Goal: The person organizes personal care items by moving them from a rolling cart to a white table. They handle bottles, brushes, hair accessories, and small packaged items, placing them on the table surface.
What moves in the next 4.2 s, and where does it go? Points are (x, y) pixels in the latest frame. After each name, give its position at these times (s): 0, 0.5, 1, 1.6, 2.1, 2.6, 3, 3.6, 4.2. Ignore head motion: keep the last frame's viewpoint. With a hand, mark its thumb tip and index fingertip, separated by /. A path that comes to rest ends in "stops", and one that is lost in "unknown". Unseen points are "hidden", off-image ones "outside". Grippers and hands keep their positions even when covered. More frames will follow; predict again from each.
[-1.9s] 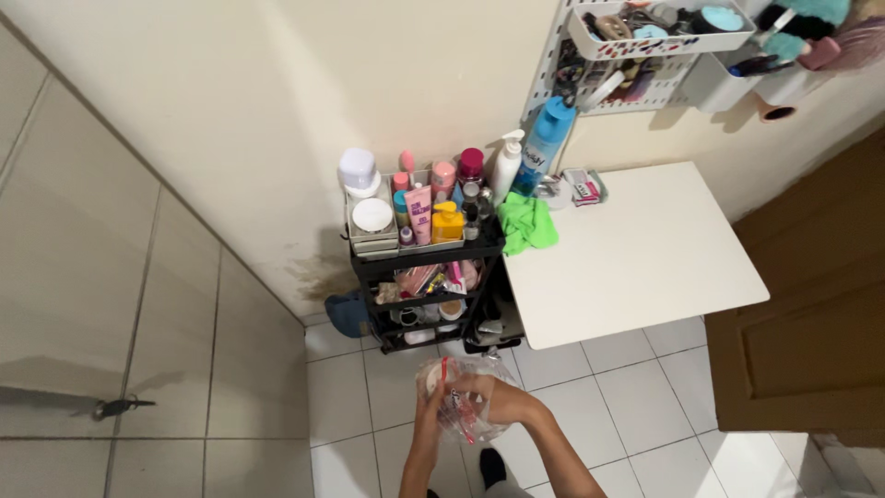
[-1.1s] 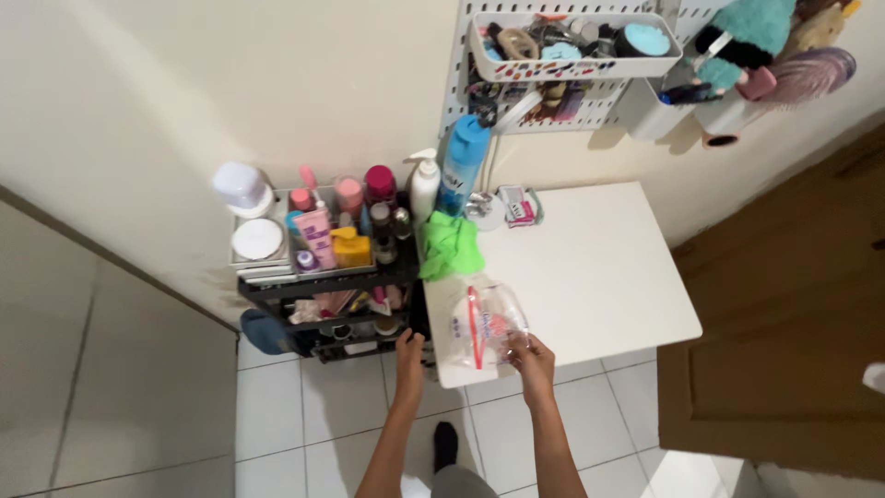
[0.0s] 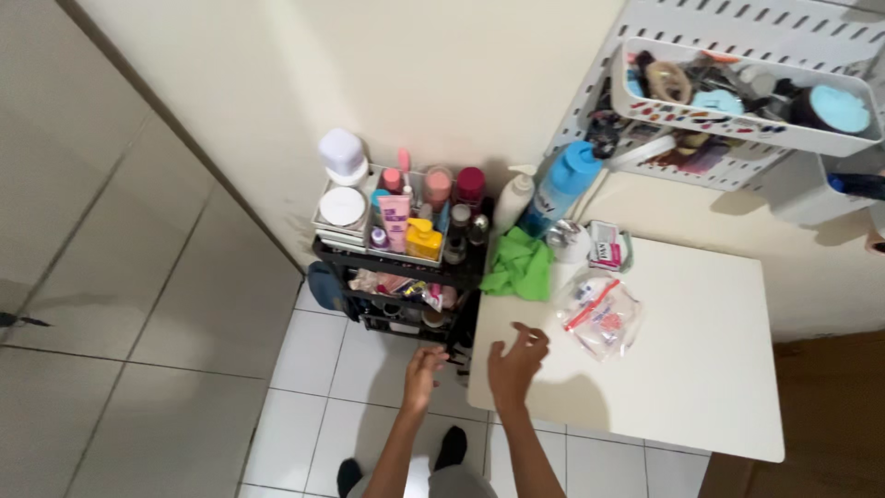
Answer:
packet of pink makeup brushes: (393, 284) (393, 284) (393, 284) (393, 284) (410, 284) (390, 311) (381, 349) (366, 395) (379, 403)
left hand: (432, 352)/(441, 352) (377, 350)/(387, 354) (392, 316)/(397, 316) (386, 310)/(394, 305) (376, 330)/(384, 333) (379, 318)/(372, 303) (384, 332)/(383, 329) (379, 379)/(379, 368) (377, 370)/(376, 367)
right hand: (498, 344)/(515, 324) (400, 360)/(406, 344) (410, 318)/(408, 309) (437, 277)/(435, 278) (428, 281)/(428, 285) (420, 322)/(417, 319) (408, 347)/(408, 341) (396, 378)/(392, 371) (399, 367)/(395, 365)

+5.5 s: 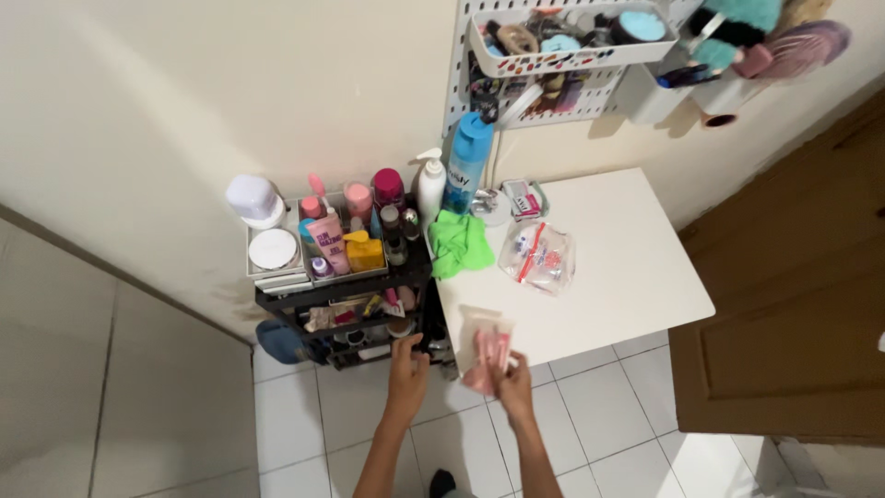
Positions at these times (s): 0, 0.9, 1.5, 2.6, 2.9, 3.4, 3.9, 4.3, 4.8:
packet of pink makeup brushes: (485, 353) (498, 296) stops
pink box with cartoon girl: (391, 297) (391, 297) (397, 302) (378, 344) (414, 356) (520, 348) (546, 308) (550, 285) (551, 280)
left hand: (426, 356)/(422, 337) (395, 351)/(396, 338) (375, 341)/(377, 338) (369, 360)/(352, 338) (399, 366)/(392, 348) (478, 362)/(479, 361) (523, 334)/(521, 332) (528, 322)/(528, 321) (468, 318)/(480, 318)
right hand: (493, 366)/(504, 357) (411, 337)/(406, 327) (393, 299)/(399, 299) (402, 371)/(402, 349) (431, 376)/(439, 359) (534, 371)/(543, 361) (569, 320)/(570, 311) (570, 304)/(578, 293) (483, 322)/(474, 310)

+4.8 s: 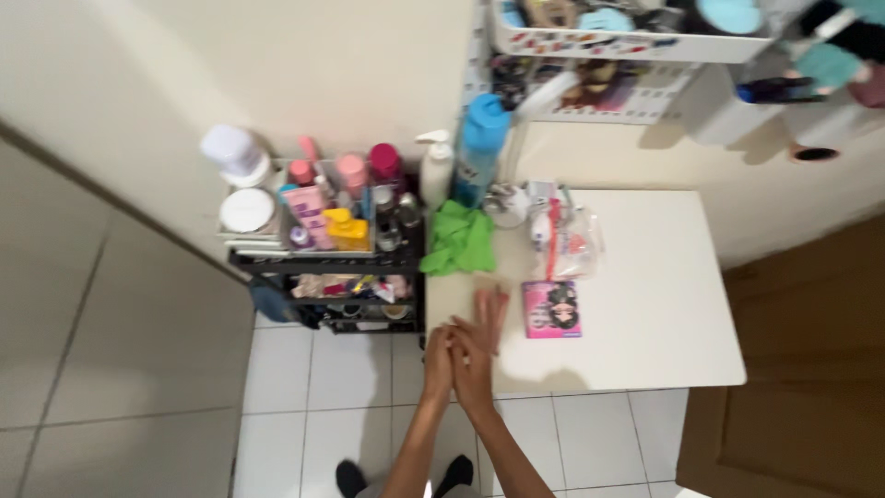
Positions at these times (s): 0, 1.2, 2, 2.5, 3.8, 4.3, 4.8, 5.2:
packet with yellow tube and dark items: hidden hidden (369, 320) (500, 327) (522, 291) stops
left hand: (443, 329)/(459, 331) (314, 322)/(325, 323) (362, 336)/(365, 326) (461, 339)/(452, 322) (408, 328)/(408, 325) (340, 340)/(342, 336) (334, 333)/(340, 332) (331, 323)/(335, 318)
right hand: (453, 342)/(446, 326) (380, 286)/(379, 287) (390, 309)/(387, 308) (511, 336)/(508, 336) (407, 325)/(401, 320) (397, 316)/(399, 309) (399, 295)/(405, 291) (398, 285)/(395, 286)

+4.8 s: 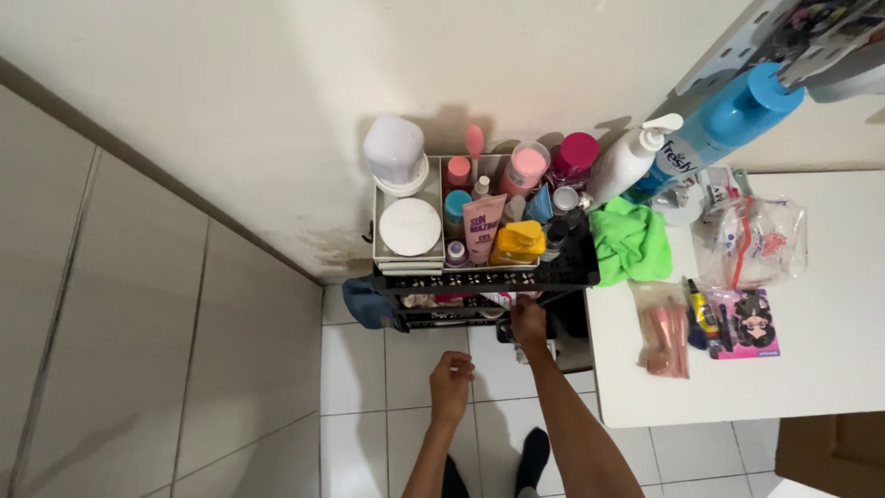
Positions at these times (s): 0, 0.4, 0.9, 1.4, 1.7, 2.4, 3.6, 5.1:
white and pink tube: (501, 299) (499, 305) (586, 346) (673, 333) (736, 267) (725, 255) stops
flat magenta packet: (449, 297) (449, 297) (449, 297) (449, 297) (449, 297) (449, 297) (465, 290) (620, 342)
left hand: (465, 363)/(470, 361) (460, 351)/(463, 345) (574, 358)/(576, 355) (642, 356)/(630, 333) (668, 333)/(668, 320) (619, 336)/(623, 328) (462, 334)/(450, 297) (611, 353)/(617, 359)
right hand: (511, 306)/(516, 301) (528, 303)/(523, 303) (619, 340)/(611, 343) (699, 341)/(695, 339) (746, 276)/(748, 264) (754, 291)/(791, 262) (478, 293)/(474, 278) (635, 352)/(646, 325)

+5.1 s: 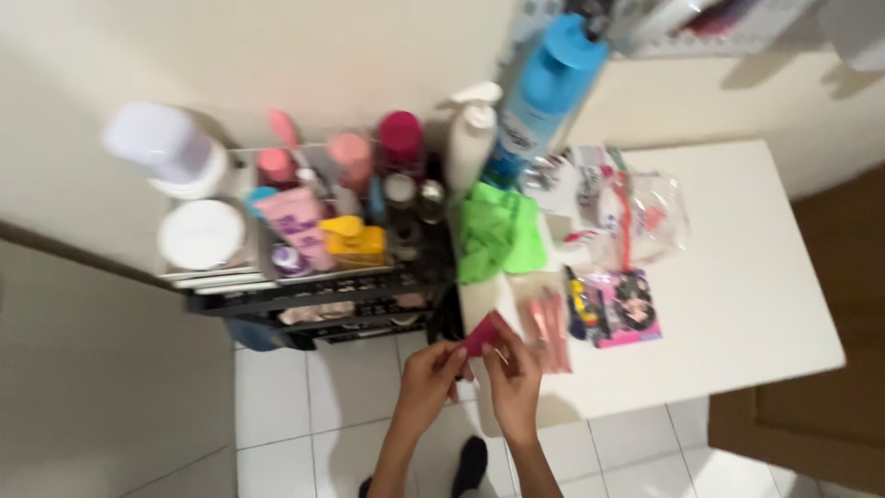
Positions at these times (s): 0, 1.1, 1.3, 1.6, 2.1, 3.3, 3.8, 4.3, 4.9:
flat magenta packet: (483, 335) (564, 268) stops
dusty pink makeup pouch: (409, 300) (409, 300) (409, 300) (409, 300) (411, 289) (410, 297) (394, 312) (404, 368) (563, 365)
left hand: (463, 349)/(472, 355) (503, 332)/(514, 328) (464, 333)/(475, 331) (405, 335)/(415, 327) (366, 348)/(376, 345) (371, 330)/(379, 335) (362, 333)/(368, 328) (380, 371)/(407, 367) (559, 376)/(563, 360)
right hand: (486, 346)/(495, 314) (555, 304)/(557, 294) (481, 329)/(473, 321) (416, 334)/(411, 317) (391, 284)/(397, 277) (401, 285)/(405, 275) (382, 321)/(389, 311) (402, 429)/(415, 414) (651, 473)/(666, 436)

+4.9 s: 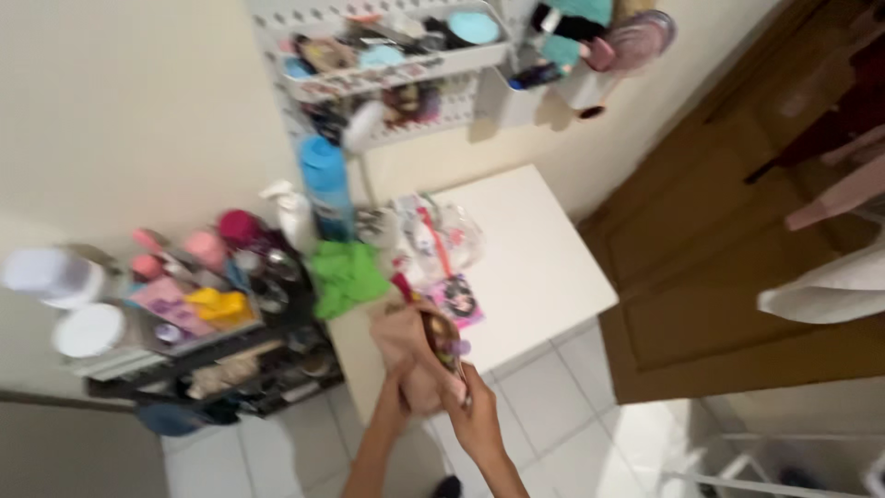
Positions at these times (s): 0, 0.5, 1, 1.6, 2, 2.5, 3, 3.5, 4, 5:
dusty pink makeup pouch: (419, 353) (511, 294) (514, 259) (522, 254) (514, 247) stops
left hand: (408, 359)/(420, 350) (485, 290)/(482, 275) (518, 282)/(514, 269) (508, 294)/(510, 288) (493, 333)/(491, 327) (385, 386)/(387, 379) (266, 406)/(274, 396) (265, 374)/(273, 374) (271, 375)/(278, 370) (271, 370)/(287, 360)
right hand: (443, 389)/(448, 363) (546, 316)/(554, 297) (536, 280)/(546, 265) (538, 287)/(560, 263) (508, 316)/(505, 312) (392, 389)/(383, 380) (262, 414)/(255, 398) (286, 344)/(290, 340) (305, 334)/(304, 321) (321, 412)/(321, 394)

